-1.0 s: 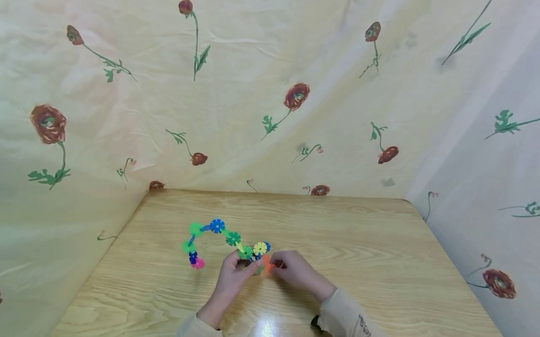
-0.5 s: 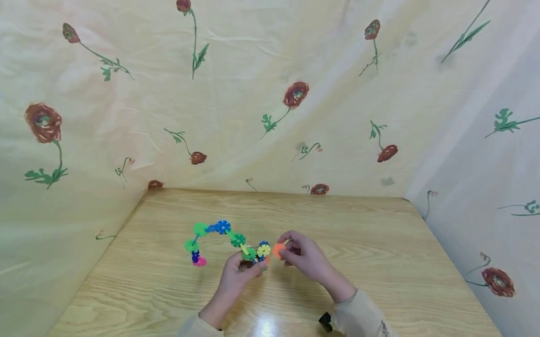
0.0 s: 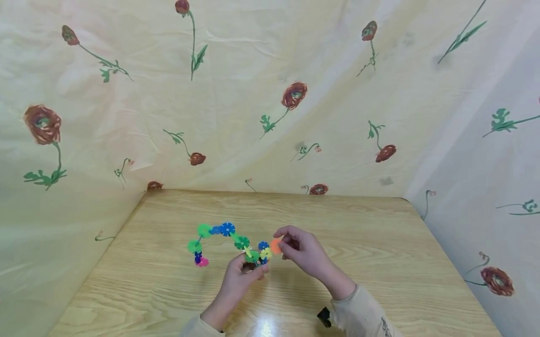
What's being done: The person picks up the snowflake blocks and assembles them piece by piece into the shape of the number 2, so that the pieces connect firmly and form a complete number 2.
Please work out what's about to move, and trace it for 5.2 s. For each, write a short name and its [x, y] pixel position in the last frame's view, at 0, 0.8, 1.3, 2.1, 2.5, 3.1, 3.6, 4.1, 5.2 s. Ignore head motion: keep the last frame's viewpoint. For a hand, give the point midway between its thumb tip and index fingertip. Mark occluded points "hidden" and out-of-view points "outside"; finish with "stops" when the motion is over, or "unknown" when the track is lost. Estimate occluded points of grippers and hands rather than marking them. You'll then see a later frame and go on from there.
orange snowflake block: hidden hidden hidden hidden hidden hidden hidden [270, 258] [289, 248]
right hand: [285, 242] [279, 240] [279, 242] [278, 241] [278, 242] [279, 237] [276, 257] [276, 262] [293, 247]

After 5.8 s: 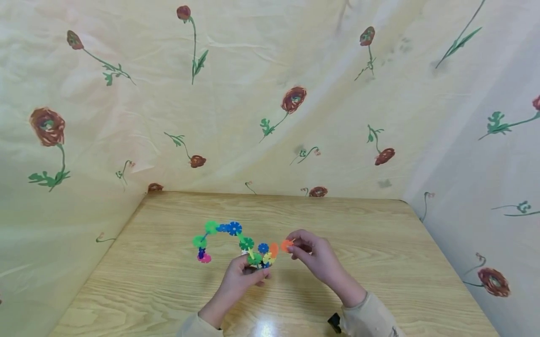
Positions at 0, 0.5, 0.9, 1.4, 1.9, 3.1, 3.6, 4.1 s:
multicolored snowflake block chain: [246, 242] [248, 246] [249, 247] [248, 246] [249, 245] [229, 236] [232, 238] [238, 242]
orange snowflake block: [273, 250] [276, 255] [276, 256] [275, 255] [274, 255] [258, 241] [261, 244] [266, 250]
orange snowflake block: [287, 245] [282, 247] [281, 249] [278, 246] [276, 246] [262, 232] [264, 235] [269, 241]
blue snowflake block: [263, 248] [263, 248] [263, 248] [263, 248] [263, 248] [263, 248] [271, 261] [280, 259]
left hand: [277, 267] [277, 271] [277, 273] [278, 271] [277, 270] [262, 257] [264, 260] [269, 266]
right hand: [295, 245] [291, 243] [289, 242] [286, 243] [284, 244] [273, 250] [277, 262] [287, 263]

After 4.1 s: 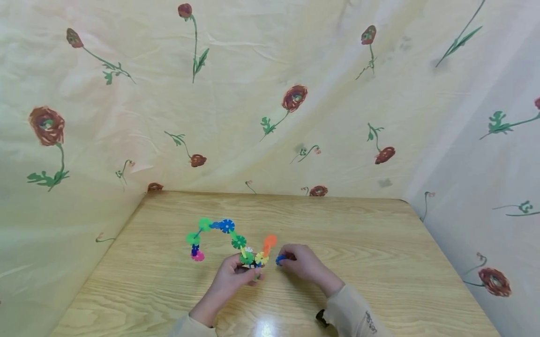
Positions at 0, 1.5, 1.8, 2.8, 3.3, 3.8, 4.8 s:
multicolored snowflake block chain: [239, 242] [251, 249] stops
orange snowflake block: [267, 249] [274, 259] stops
orange snowflake block: [270, 241] [279, 252] [280, 253] [278, 249] stops
blue snowflake block: [281, 258] [288, 244] [287, 243] [285, 241] stops
right hand: [288, 262] [296, 238] [293, 235] [292, 235] [291, 237] stops

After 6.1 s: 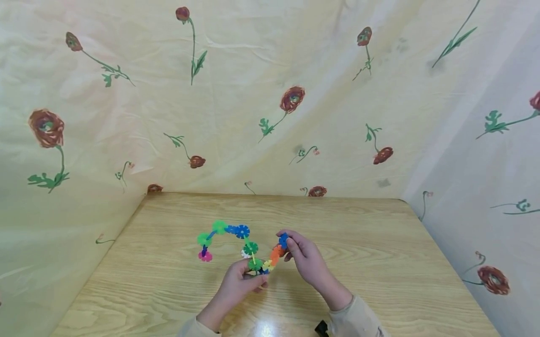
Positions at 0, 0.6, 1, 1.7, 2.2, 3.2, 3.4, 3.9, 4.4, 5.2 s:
multicolored snowflake block chain: [251, 248] [250, 248] [250, 249] [249, 249] [249, 249] [249, 248] [250, 248] [248, 247] [238, 240] [224, 235]
orange snowflake block: [274, 257] [273, 258] [272, 258] [272, 258] [270, 257] [270, 257] [271, 257] [271, 256] [264, 249] [256, 244]
orange snowflake block: [278, 250] [277, 250] [277, 250] [276, 251] [274, 250] [275, 251] [275, 251] [275, 250] [268, 241] [260, 236]
blue snowflake block: [284, 241] [283, 241] [282, 241] [283, 242] [281, 242] [281, 242] [281, 242] [281, 242] [274, 233] [267, 227]
left hand: [276, 274] [275, 273] [275, 274] [274, 272] [274, 272] [272, 271] [272, 271] [272, 271] [266, 263] [256, 259]
right hand: [290, 237] [288, 238] [288, 239] [289, 238] [289, 238] [287, 239] [286, 240] [285, 240] [289, 231] [255, 273]

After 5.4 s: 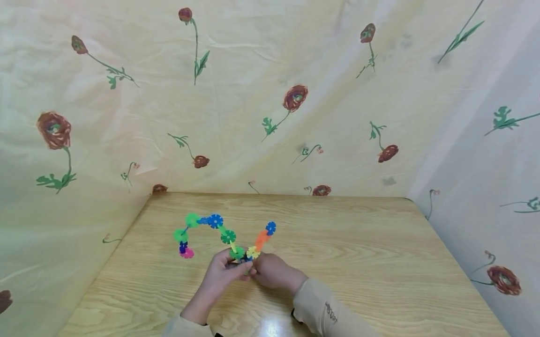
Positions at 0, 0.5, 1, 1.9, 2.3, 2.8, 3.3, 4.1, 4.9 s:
multicolored snowflake block chain: [228, 237] [231, 239] [231, 239] [235, 240] [239, 242] [243, 245] [246, 247] stops
orange snowflake block: [260, 245] [262, 247] [262, 247] [267, 251] [269, 254] [273, 259] [275, 260] stops
orange snowflake block: [264, 238] [267, 240] [267, 240] [272, 244] [274, 247] [279, 251] [280, 254] stops
blue snowflake block: [271, 228] [274, 230] [274, 230] [278, 235] [282, 239] [288, 244] [290, 246] stops
yellow snowflake block: hidden hidden hidden [285, 256] [296, 248] [305, 239] [300, 239] [298, 239] [295, 239]
left hand: [260, 260] [262, 262] [262, 262] [266, 266] [269, 268] [273, 272] [274, 273] stops
right hand: [256, 271] [262, 273] [264, 279] [288, 261] [304, 250] [312, 240] [308, 236] [308, 239] [303, 237]

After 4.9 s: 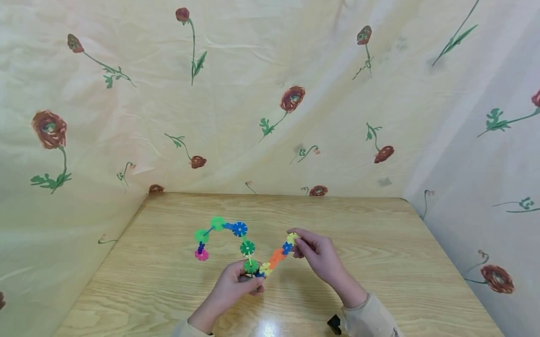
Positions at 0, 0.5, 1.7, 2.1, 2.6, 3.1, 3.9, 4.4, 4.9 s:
multicolored snowflake block chain: [247, 247] [248, 247] [238, 243] [230, 240] [229, 239] [228, 239] [231, 241] stops
orange snowflake block: [273, 262] [273, 261] [266, 256] [261, 251] [260, 249] [259, 249] [262, 252] stops
orange snowflake block: [279, 256] [279, 255] [271, 248] [267, 243] [265, 242] [264, 242] [267, 245] stops
blue snowflake block: [287, 248] [287, 247] [279, 240] [274, 235] [273, 233] [272, 233] [274, 237] [276, 238] [278, 239]
yellow snowflake block: [292, 239] [291, 239] [286, 232] [281, 226] [280, 225] [278, 225] [281, 228] [283, 229] [285, 231]
white snowflake block: [249, 252] [249, 252] [249, 252] [249, 252] hidden hidden [263, 269] [275, 264] [297, 249]
left hand: [272, 276] [273, 275] [266, 269] [262, 263] [261, 262] [260, 264] [261, 266] stops
right hand: [300, 237] [299, 236] [299, 229] [282, 252] [262, 257] [270, 261] [271, 271] [281, 268] [302, 250]

